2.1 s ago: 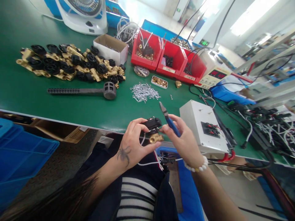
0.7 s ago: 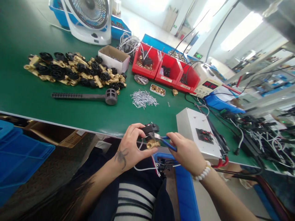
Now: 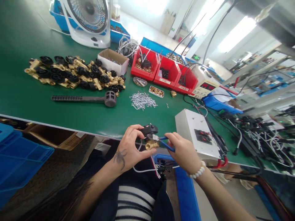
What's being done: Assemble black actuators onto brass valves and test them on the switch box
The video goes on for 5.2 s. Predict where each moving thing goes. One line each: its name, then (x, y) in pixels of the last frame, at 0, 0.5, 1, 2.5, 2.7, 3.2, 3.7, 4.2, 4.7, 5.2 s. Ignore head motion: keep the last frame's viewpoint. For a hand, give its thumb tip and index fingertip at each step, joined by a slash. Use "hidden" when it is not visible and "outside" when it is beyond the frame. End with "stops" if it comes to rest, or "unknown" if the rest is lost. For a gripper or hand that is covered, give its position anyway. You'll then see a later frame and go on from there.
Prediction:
blue-handled cutting pliers: (164, 142) (176, 129) hidden (171, 137) stops
black actuator with brass valve attached: (150, 136) (149, 136) (166, 142) (168, 156) (170, 158) (171, 157) (174, 164) (177, 168) (166, 154) (163, 148)
left hand: (152, 147)/(144, 141) (152, 147)/(143, 137) (171, 164)/(165, 145) (164, 139)/(166, 140) (165, 140)/(167, 142) (186, 175)/(169, 141) (188, 185)/(171, 145) (192, 188)/(174, 148) (167, 145)/(164, 139) (158, 138)/(163, 137)
right hand: (176, 141)/(169, 138) (166, 134)/(169, 130) (173, 146)/(170, 124) (190, 116)/(191, 116) (191, 114)/(191, 115) (194, 113)/(192, 116) (193, 114)/(192, 116) (193, 113)/(193, 117) stops

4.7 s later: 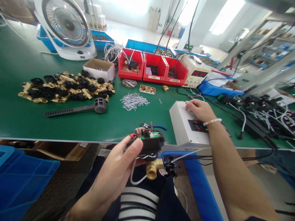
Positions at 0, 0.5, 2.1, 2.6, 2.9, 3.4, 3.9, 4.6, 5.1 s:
black actuator with brass valve attached: (149, 148) (147, 143) (140, 140) (140, 133) (140, 133) (136, 138) (137, 139) (137, 139) (119, 147)
left hand: (145, 139)/(149, 134) (138, 134)/(148, 132) (127, 133)/(145, 135) (120, 122)/(146, 133) (121, 126)/(144, 130) (123, 131)/(138, 132) (123, 132)/(139, 132) (123, 132)/(139, 132) (126, 139)/(139, 139)

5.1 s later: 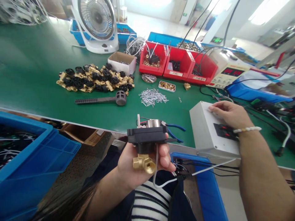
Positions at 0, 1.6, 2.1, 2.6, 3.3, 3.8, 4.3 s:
black actuator with brass valve attached: (147, 141) hidden hidden (171, 139) (177, 139) (166, 136) (216, 191)
white test lead with black connector: (212, 167) (212, 167) (212, 167) (210, 168) (210, 166) (206, 168) (241, 165)
right hand: (208, 109)/(211, 109) (223, 103)/(222, 103) (162, 184)/(162, 164) (174, 180)/(173, 175) (179, 178)/(174, 173) (172, 182)/(168, 178) unknown

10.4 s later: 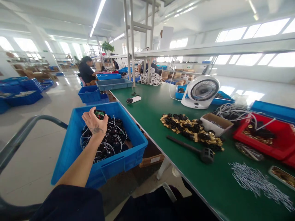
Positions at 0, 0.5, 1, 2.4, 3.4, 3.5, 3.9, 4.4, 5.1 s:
black actuator with white cable: (99, 115) (143, 128) (280, 167) (219, 179) (219, 179) (219, 179) (209, 172) outside hidden

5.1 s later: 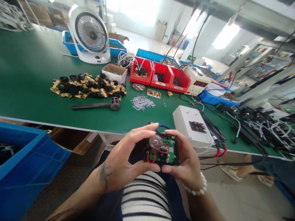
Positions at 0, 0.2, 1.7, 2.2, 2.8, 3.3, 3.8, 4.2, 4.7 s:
black actuator with white cable: (161, 149) (163, 148) (131, 123) (131, 123) (131, 123) (131, 123) (136, 123) (134, 119) (146, 129)
brass valve with black round mount: hidden hidden hidden (99, 92) (151, 143) (149, 153) (159, 152) (145, 145) (147, 151)
left hand: (158, 165)/(154, 134) (150, 153)/(146, 140) (106, 96)/(102, 91) (108, 92)/(101, 90) (160, 151)/(152, 135) (147, 137)/(147, 143) (138, 129)/(135, 118) (122, 110)/(135, 108) (143, 132)/(148, 112)
right hand: (161, 172)/(167, 132) (160, 167)/(174, 133) (138, 125)/(141, 118) (138, 138)/(139, 129) (159, 155)/(149, 143) (152, 162)/(148, 141) (159, 161)/(155, 141) (152, 150)/(144, 141) (153, 152)/(145, 142)

